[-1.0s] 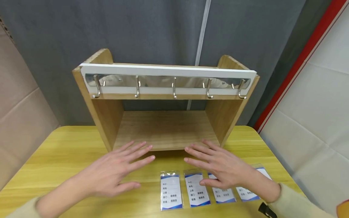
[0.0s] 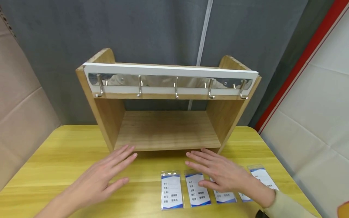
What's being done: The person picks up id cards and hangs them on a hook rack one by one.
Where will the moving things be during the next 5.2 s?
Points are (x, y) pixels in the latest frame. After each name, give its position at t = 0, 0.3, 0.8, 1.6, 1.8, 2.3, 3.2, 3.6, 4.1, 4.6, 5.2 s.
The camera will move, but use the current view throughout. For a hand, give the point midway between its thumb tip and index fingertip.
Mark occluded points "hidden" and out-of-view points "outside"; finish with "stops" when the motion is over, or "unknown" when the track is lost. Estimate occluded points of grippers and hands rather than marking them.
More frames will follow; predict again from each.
left hand: (133, 168) (126, 168) (116, 168) (108, 159) (106, 158) (108, 152) (113, 141) stops
right hand: (192, 175) (191, 176) (188, 177) (185, 180) (184, 180) (182, 181) (178, 177) (177, 173) (175, 173) (175, 176) (174, 177)

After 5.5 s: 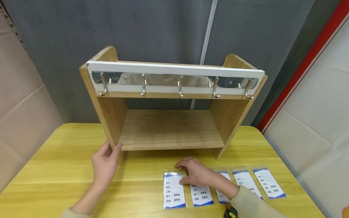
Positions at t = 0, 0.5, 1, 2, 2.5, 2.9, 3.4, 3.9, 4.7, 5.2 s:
white and blue ID card in clear sleeve: (174, 190) (173, 189) (174, 190) (174, 188) (174, 185) (172, 182) (168, 176) (166, 167) (162, 153) (158, 142)
right hand: (176, 177) (176, 178) (176, 178) (177, 174) (177, 171) (174, 168) (171, 163) (170, 157) (169, 145) (165, 134)

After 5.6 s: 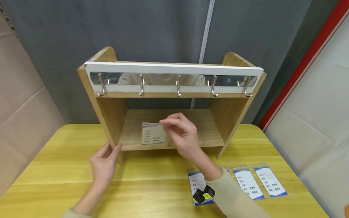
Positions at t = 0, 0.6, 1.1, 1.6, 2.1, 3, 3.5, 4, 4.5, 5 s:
white and blue ID card in clear sleeve: (154, 134) (143, 125) (135, 122) (129, 117) (118, 118) (112, 117) (107, 116) (103, 114) stops
right hand: (162, 126) (153, 118) (145, 113) (137, 109) (126, 109) (117, 107) (112, 104) (108, 99) (107, 98) (107, 96)

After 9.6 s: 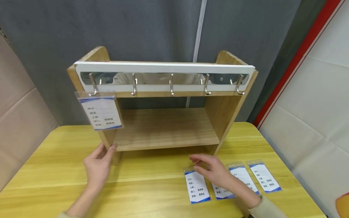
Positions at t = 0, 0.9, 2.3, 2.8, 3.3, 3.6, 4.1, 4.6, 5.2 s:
white and blue ID card in clear sleeve: (197, 185) (197, 185) (197, 185) (197, 184) (196, 184) (194, 183) (191, 180) (187, 178) (182, 175)
right hand: (191, 163) (197, 170) (197, 172) (197, 174) (195, 172) (194, 170) (193, 166) (190, 164) (186, 161)

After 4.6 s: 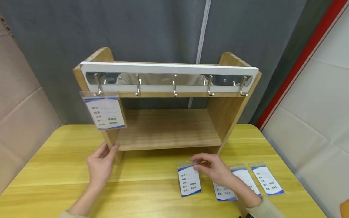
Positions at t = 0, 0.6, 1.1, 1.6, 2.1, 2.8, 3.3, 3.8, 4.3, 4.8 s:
white and blue ID card in clear sleeve: (189, 179) (184, 175) (177, 165) (171, 155) (163, 147) (152, 134) (142, 126) (140, 120) (138, 116) (137, 116)
right hand: (192, 165) (188, 162) (183, 153) (177, 143) (169, 134) (158, 122) (149, 112) (146, 105) (144, 98) (140, 99)

